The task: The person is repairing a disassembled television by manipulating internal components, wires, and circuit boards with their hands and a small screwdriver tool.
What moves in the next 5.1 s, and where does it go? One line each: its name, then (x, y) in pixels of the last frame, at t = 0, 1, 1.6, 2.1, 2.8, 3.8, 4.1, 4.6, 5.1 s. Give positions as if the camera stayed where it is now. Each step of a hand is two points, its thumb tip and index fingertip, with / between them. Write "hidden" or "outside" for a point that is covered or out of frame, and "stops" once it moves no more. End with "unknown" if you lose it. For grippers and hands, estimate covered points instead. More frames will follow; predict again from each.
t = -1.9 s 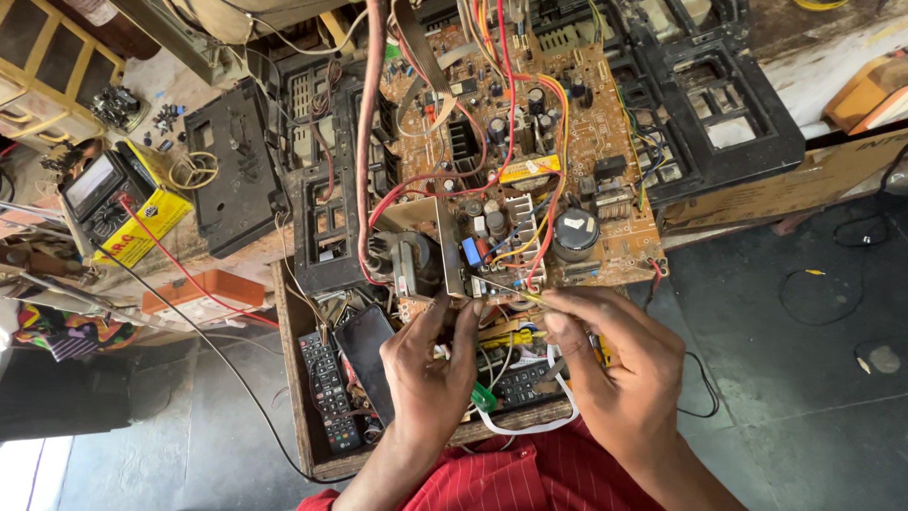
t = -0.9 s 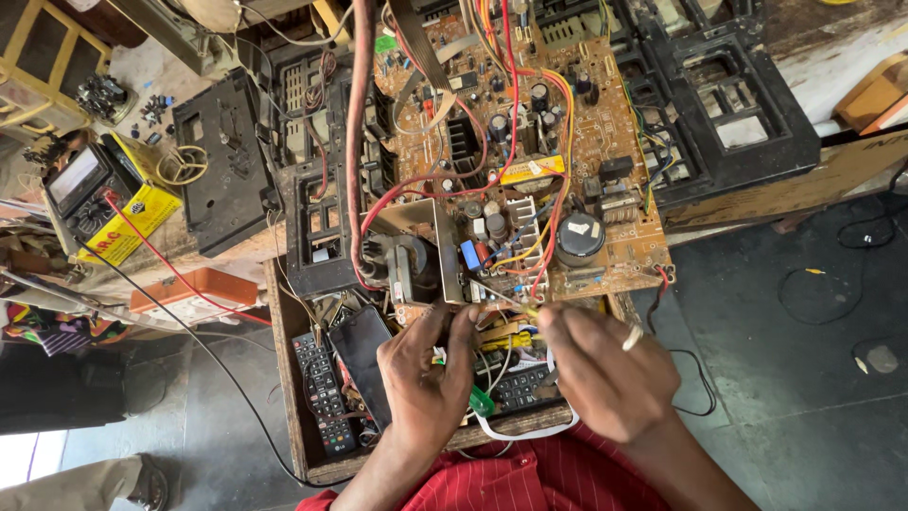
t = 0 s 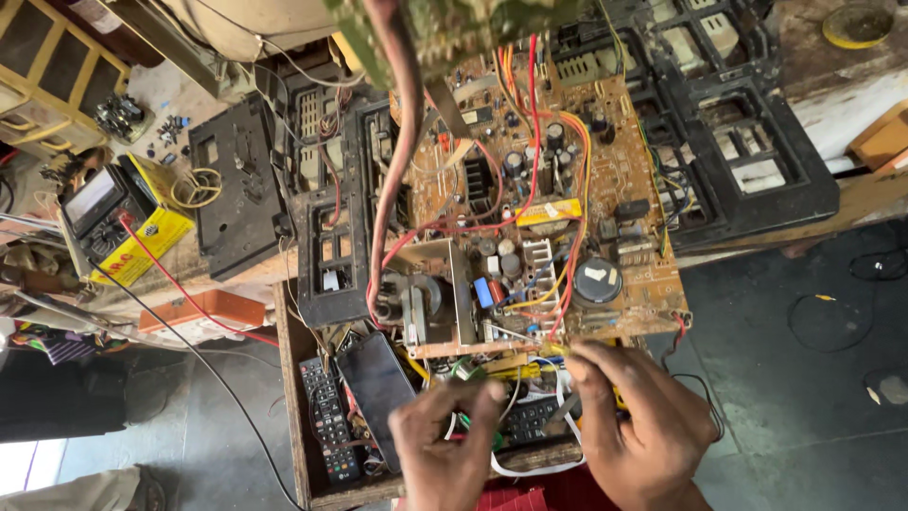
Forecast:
left hand: (488, 382)/(487, 373) (482, 356)/(495, 350) (479, 355)/(502, 347) (479, 356)/(499, 346) (537, 354)/(543, 359) (504, 373)/(484, 344) (512, 374)/(486, 338) (504, 373)/(489, 353) (488, 354)/(495, 361)
right hand: (579, 357)/(585, 340) (586, 359)/(588, 345) (589, 346)/(579, 346) (587, 344)/(578, 362) (591, 346)/(589, 400) (591, 367)/(589, 337) (594, 364)/(591, 332) (587, 358)/(588, 342) (575, 354)/(576, 339)

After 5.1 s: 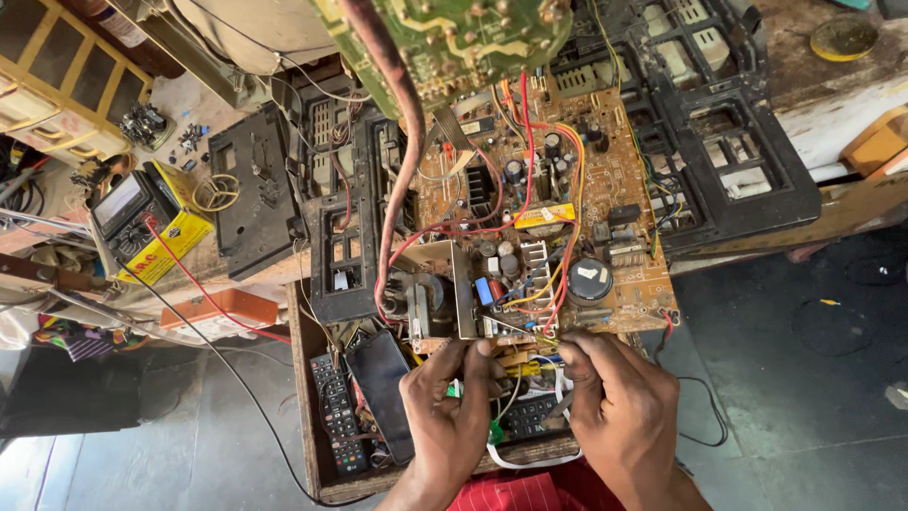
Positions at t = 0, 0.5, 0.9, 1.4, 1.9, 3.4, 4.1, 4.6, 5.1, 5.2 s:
right hand: (567, 346)/(568, 332) (577, 352)/(566, 329) (569, 352)/(565, 342) (570, 358)/(565, 349) (556, 359)/(560, 363) (562, 351)/(570, 341) (566, 351)/(569, 334) stops

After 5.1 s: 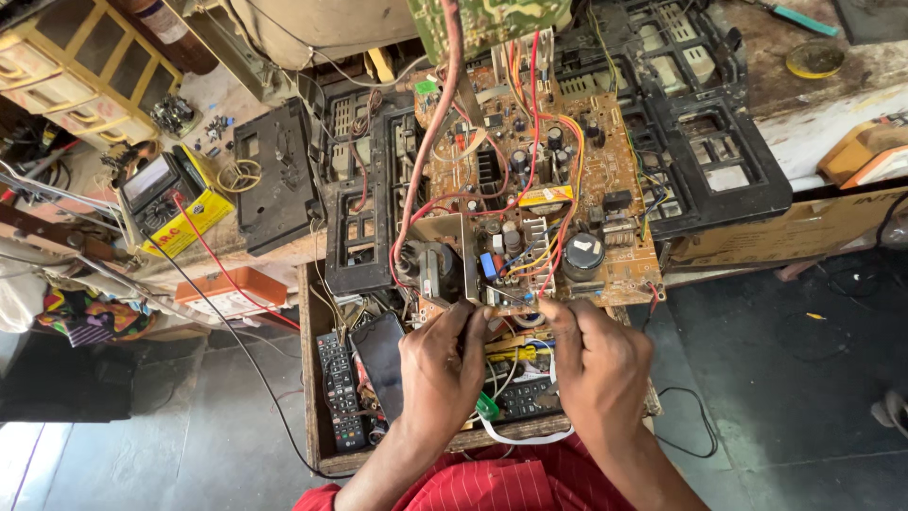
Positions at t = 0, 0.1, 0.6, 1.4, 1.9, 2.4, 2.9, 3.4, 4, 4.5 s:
small yellow-green screwdriver: (538, 305) (539, 305) (535, 309) (542, 313) (540, 313) (542, 313) (540, 312) (535, 324) (540, 312) (541, 312)
left hand: (479, 312)/(479, 324) (481, 311)/(479, 323) (518, 349)/(529, 308) (483, 328)/(463, 307) (478, 318)/(479, 325) (481, 318)/(478, 327) (482, 319)/(477, 306) stops
right hand: (553, 304)/(555, 312) (552, 300)/(554, 311) (551, 312)/(552, 313) (568, 327)/(568, 308) (563, 323)/(563, 310) (562, 310)/(572, 332) (558, 311)/(562, 324) (552, 341)/(551, 313) (573, 328)/(562, 304) (566, 305)/(567, 336)

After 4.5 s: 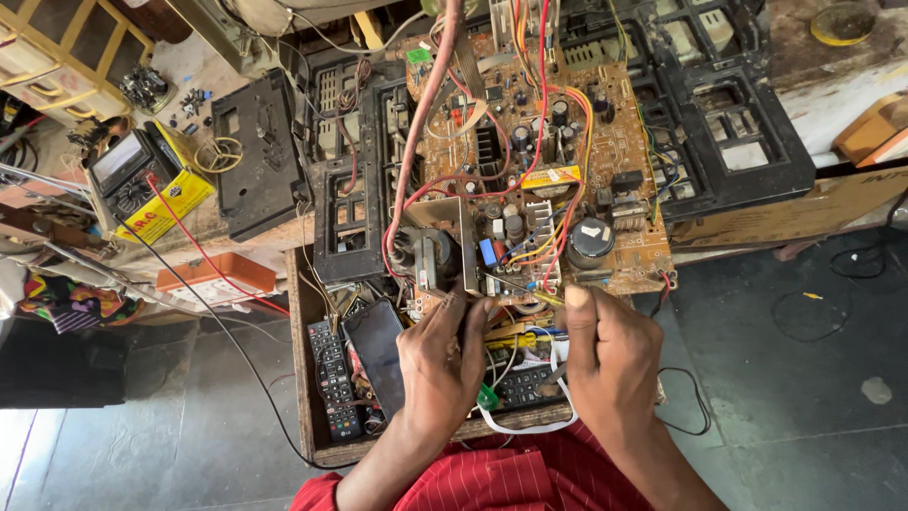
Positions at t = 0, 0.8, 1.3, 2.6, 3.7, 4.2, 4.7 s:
left hand: (481, 305)/(477, 290) (467, 299)/(465, 286) (468, 301)/(463, 288) (469, 303)/(464, 278) (463, 305)/(465, 295) (464, 302)/(463, 283) (468, 305)/(465, 274)
right hand: (573, 292)/(572, 322) (556, 306)/(565, 299) (564, 323)/(569, 303) (559, 305)/(568, 298) (566, 298)/(574, 317) (560, 321)/(575, 301) (570, 311)/(566, 299)

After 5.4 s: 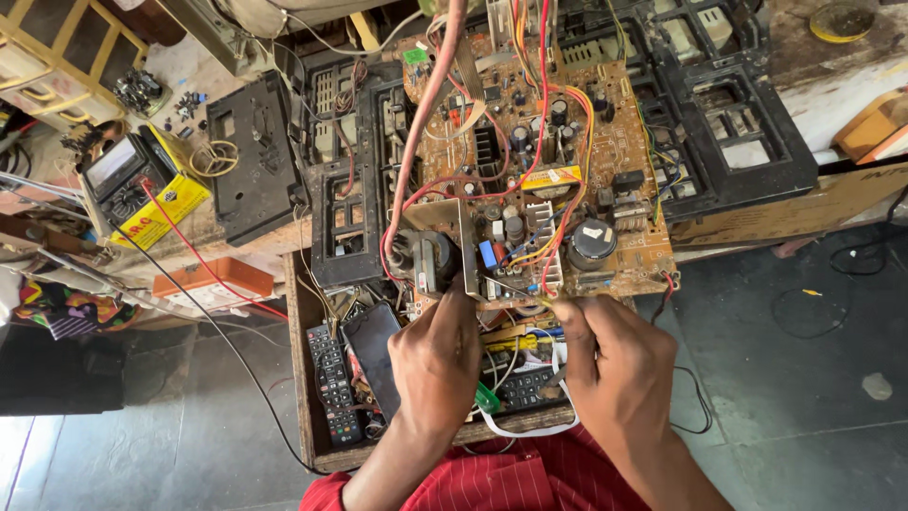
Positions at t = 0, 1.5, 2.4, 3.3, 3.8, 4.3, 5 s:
small yellow-green screwdriver: (542, 301) (509, 323) (555, 317) (542, 301) (542, 300) (544, 298) (550, 298)
left hand: (465, 310)/(464, 295) (472, 309)/(469, 288) (484, 317)/(467, 287) (499, 299)/(479, 284) (497, 300)/(473, 278) (500, 304)/(480, 304) (496, 312)/(472, 283)
right hand: (558, 303)/(574, 317) (508, 332)/(524, 346) (575, 332)/(576, 311) (558, 318)/(563, 300) (574, 329)/(568, 296) (569, 320)/(565, 300) (562, 299)/(578, 323)

